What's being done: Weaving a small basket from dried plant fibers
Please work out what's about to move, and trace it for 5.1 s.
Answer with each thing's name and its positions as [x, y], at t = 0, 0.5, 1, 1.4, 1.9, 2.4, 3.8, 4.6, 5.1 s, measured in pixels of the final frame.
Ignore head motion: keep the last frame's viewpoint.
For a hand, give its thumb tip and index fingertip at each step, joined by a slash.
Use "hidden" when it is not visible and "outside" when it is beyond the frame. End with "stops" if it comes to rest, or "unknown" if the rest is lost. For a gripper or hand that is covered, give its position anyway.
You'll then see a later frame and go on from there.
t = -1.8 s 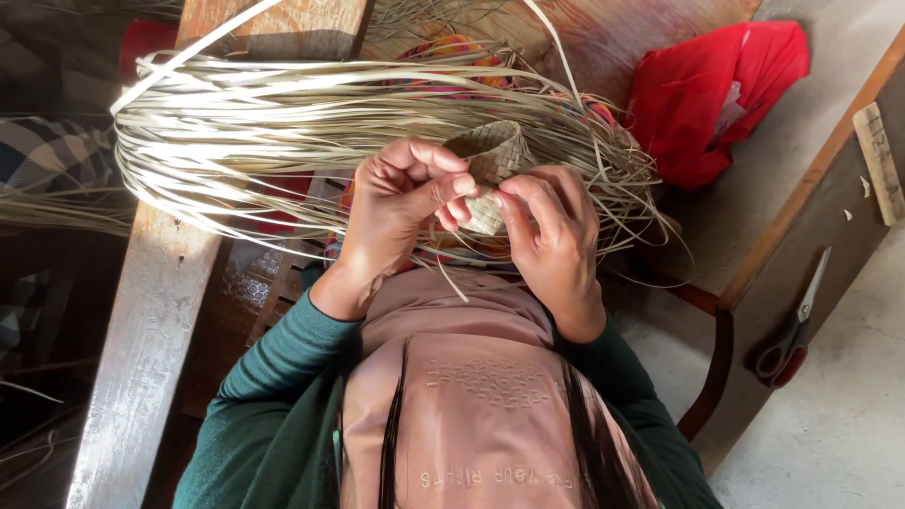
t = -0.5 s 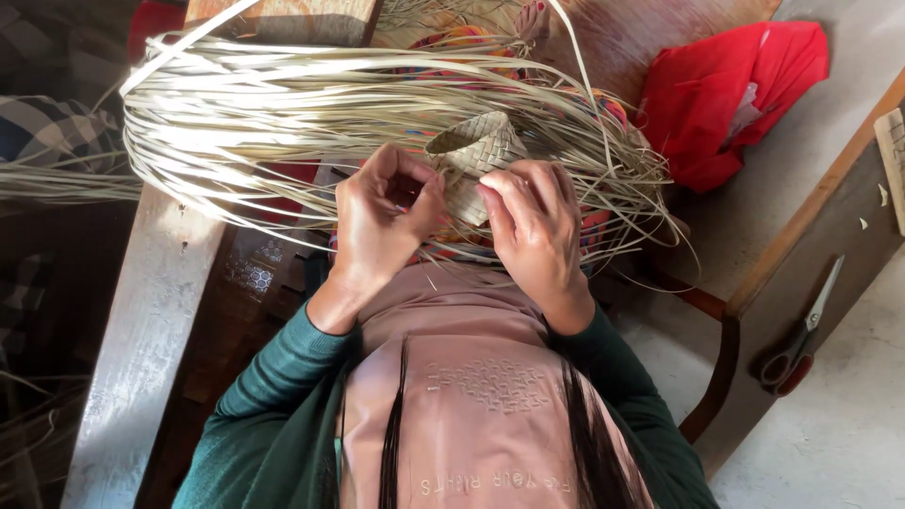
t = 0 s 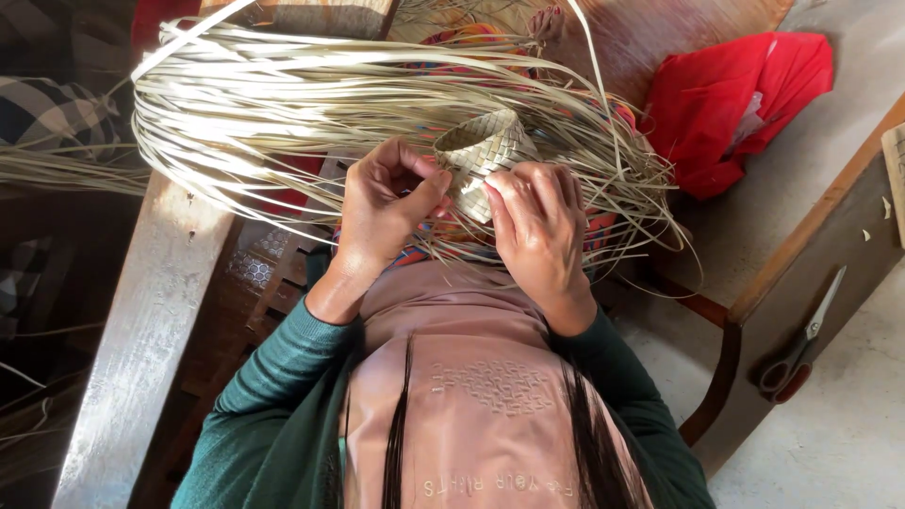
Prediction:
left hand: [444, 181]/[436, 182] [450, 190]/[439, 187] [451, 186]/[439, 188] [443, 184]/[434, 195] [444, 188]/[436, 200] [441, 175]/[440, 175] [470, 171]/[472, 163] [453, 159]/[455, 151] [456, 151]/[458, 146]
right hand: [484, 178]/[487, 179] [481, 177]/[484, 178] [481, 179]/[484, 176] [481, 179]/[484, 176] [477, 179]/[480, 177] [477, 182]/[483, 177] [498, 172]/[496, 166] [520, 175]/[496, 163] [467, 208]/[516, 123]

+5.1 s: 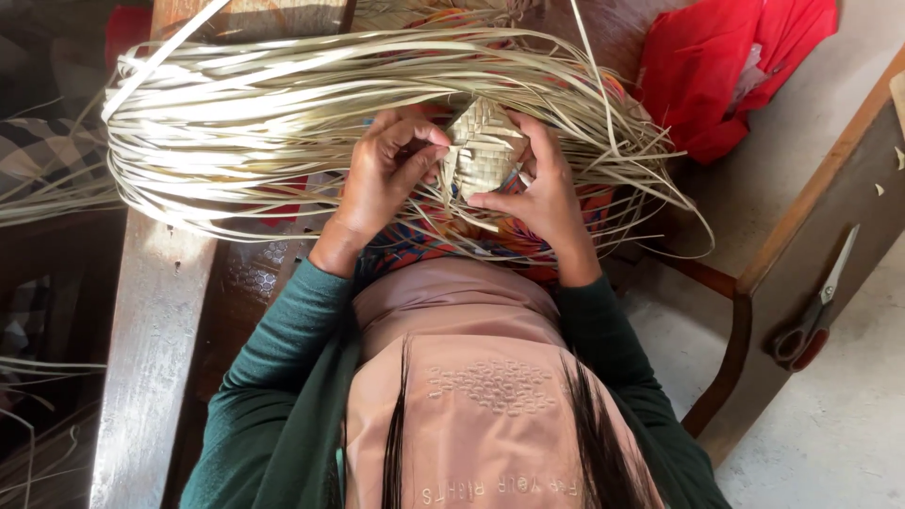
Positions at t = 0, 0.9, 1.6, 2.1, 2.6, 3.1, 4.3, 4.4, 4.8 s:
small white-handled weaving tool: [523, 175] [515, 178] [513, 179] [513, 178] [581, 191] [505, 181] stops
left hand: [443, 148]/[444, 143] [454, 149]/[451, 143] [443, 150]/[447, 145] [443, 145]/[442, 139] [459, 168]/[458, 152] [462, 177]/[467, 161] [456, 175]/[460, 174] [457, 176]/[462, 171] [468, 181]/[467, 171]
right hand: [459, 204]/[504, 112] [465, 195]/[509, 110] [459, 199]/[505, 110] [460, 196]/[504, 108] [531, 176]/[557, 154] [482, 170]/[482, 165] [482, 176]/[488, 175] stops

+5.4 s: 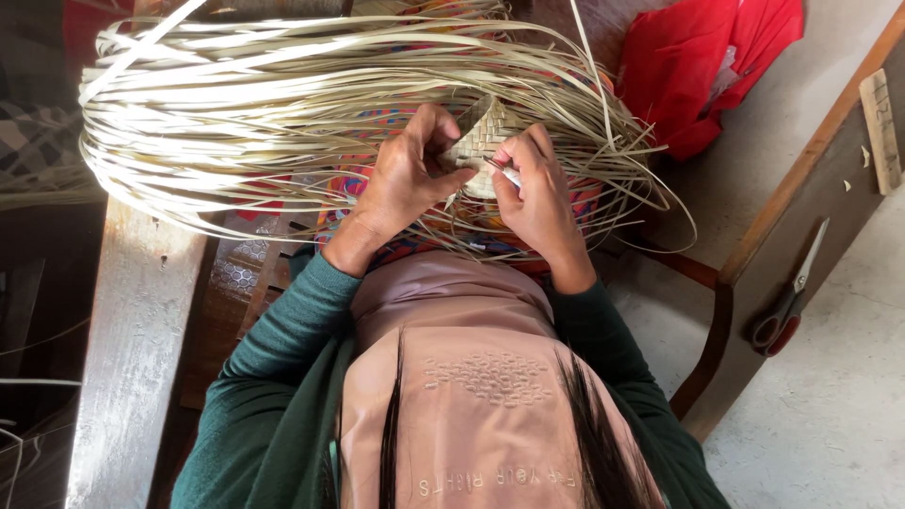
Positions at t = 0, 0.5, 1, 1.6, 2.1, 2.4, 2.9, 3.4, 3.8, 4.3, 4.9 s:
small woven basket: [485, 143] [488, 144] [483, 145] [483, 145] [484, 143] [493, 147] [510, 144] [507, 161] [504, 151] [512, 148] [526, 149]
small white-handled weaving tool: [508, 173] [510, 176] [525, 174] [522, 175] [527, 170] [547, 168] [567, 201] [567, 210] [556, 213] [558, 216] [549, 189]
left hand: [467, 176]/[454, 137] [464, 169]/[459, 145] [458, 176]/[459, 151] [450, 172]/[454, 164] [456, 167]/[458, 165] [471, 179]/[471, 166] [490, 202]/[491, 185] [497, 226]/[493, 201] [478, 199]/[489, 183] [493, 193]/[488, 185] [511, 174]/[497, 181]
right hand: [495, 173]/[500, 164] [498, 173]/[502, 168] [496, 167]/[505, 164] [487, 168]/[499, 173] [492, 159]/[502, 166] [513, 156]/[517, 163] [517, 186]/[525, 191] [520, 197]/[533, 204] [510, 196]/[523, 202] [512, 196]/[526, 200] [523, 182]/[538, 174]

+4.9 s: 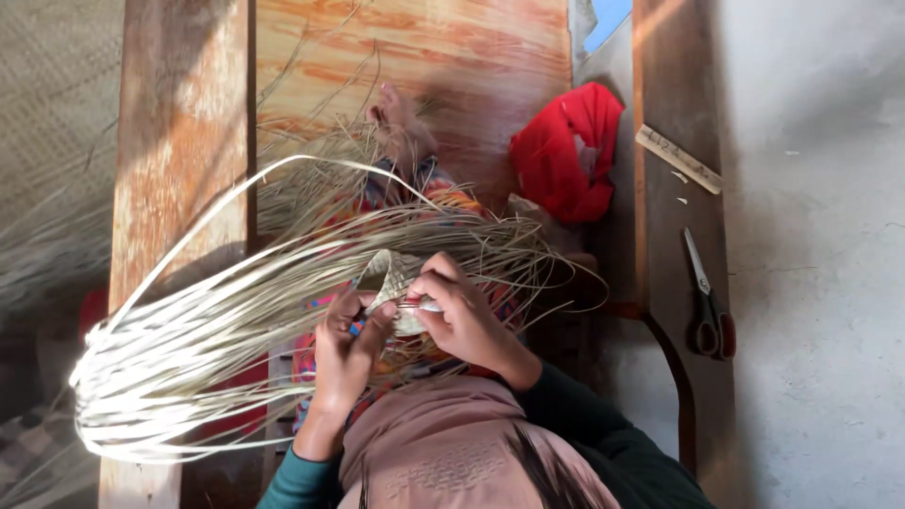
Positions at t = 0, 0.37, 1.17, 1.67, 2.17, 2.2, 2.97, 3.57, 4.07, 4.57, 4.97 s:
small woven basket: [397, 287] [387, 278] [399, 280] [388, 287] [383, 299] [383, 297] [376, 288] [380, 289] [381, 288] [370, 301] [339, 299]
small white-handled weaving tool: [427, 305] [447, 285] [458, 283] [441, 294] [436, 303] [435, 301] [433, 297] [435, 292] [439, 291] [432, 310] [473, 320]
left hand: [394, 309]/[389, 317] [387, 303]/[379, 300] [383, 305]/[391, 301] [404, 312]/[388, 317] [391, 331]/[386, 330] [390, 329]/[384, 325] [388, 318]/[378, 325] [382, 323]/[375, 323] [389, 312]/[380, 323] [390, 324]/[380, 334] [378, 335]/[370, 344]
right hand: [407, 309]/[412, 300] [417, 290]/[417, 281] [429, 281]/[430, 278] [415, 303]/[421, 299] [409, 323]/[419, 317] [408, 321]/[418, 315] [402, 303]/[414, 313] [409, 300]/[415, 307] [414, 301]/[415, 302] [403, 323]/[406, 324] [434, 323]/[433, 316]

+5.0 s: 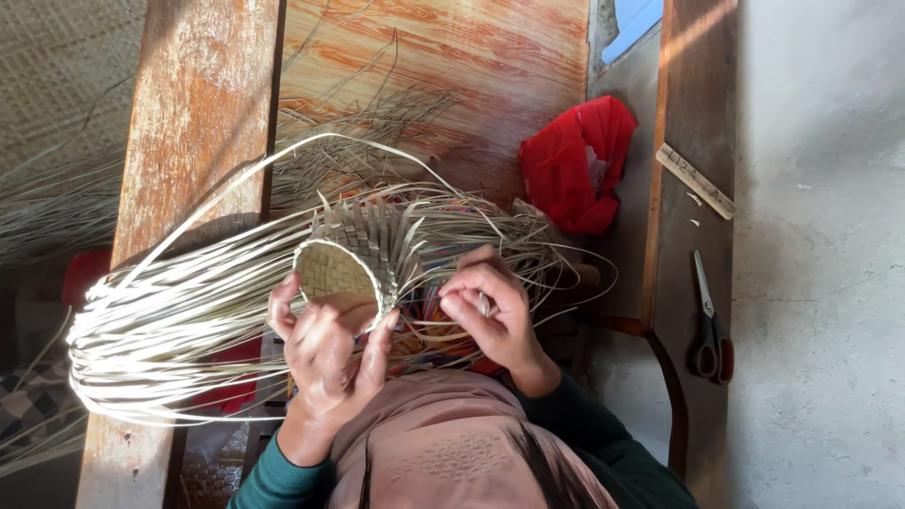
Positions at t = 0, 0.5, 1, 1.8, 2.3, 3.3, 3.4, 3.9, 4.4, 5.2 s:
small woven basket: [353, 269] [385, 280] [362, 288] [353, 258] [374, 278] [376, 279] [376, 285] [369, 261] [369, 262] [349, 289]
small white-handled weaving tool: [484, 303] [468, 333] [475, 302] [679, 215] hidden hidden hidden hidden hidden hidden
left hand: [389, 309]/[381, 317] [417, 327]/[404, 328] [372, 324]/[364, 309] [374, 277]/[364, 272] [333, 273]/[362, 273] [365, 293]/[374, 271] [366, 292]/[375, 271] [358, 298]/[358, 283] [358, 269]/[341, 263] [317, 303]/[319, 281]
right hand: [444, 302]/[445, 296] [423, 328]/[431, 318] [435, 301]/[441, 298] [766, 213]/[765, 206] [428, 277]/[396, 278] [415, 275]/[377, 286] [412, 281]/[375, 292] [415, 268]/[389, 263] [397, 277]/[366, 276] [386, 289]/[356, 289]

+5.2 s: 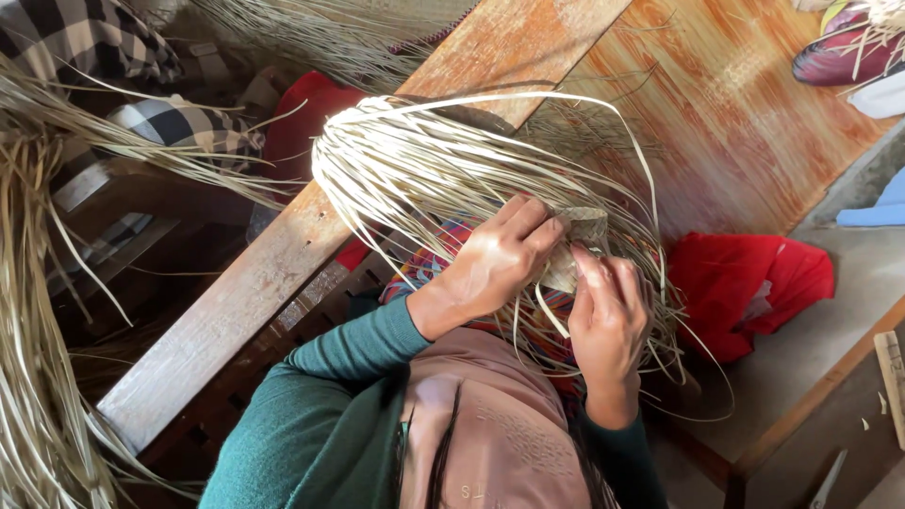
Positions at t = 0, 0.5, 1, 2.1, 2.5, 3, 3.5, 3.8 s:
small woven basket: [573, 243] [567, 241] [556, 233] [541, 223] [539, 224] [541, 223] [542, 228] [545, 230]
left hand: [558, 232]/[567, 219] [559, 236]/[559, 222] [531, 239]/[533, 231] [506, 249]/[501, 243] [505, 250]/[497, 247] [505, 248]/[496, 246] [504, 243]/[498, 238] [514, 244]/[513, 241]
right hand: [583, 267]/[569, 247] [569, 264]/[552, 244] [552, 261]/[558, 239] [541, 249]/[541, 232] [541, 248]/[537, 231] [540, 247]/[537, 230] [542, 252]/[535, 236] [546, 249]/[540, 230]

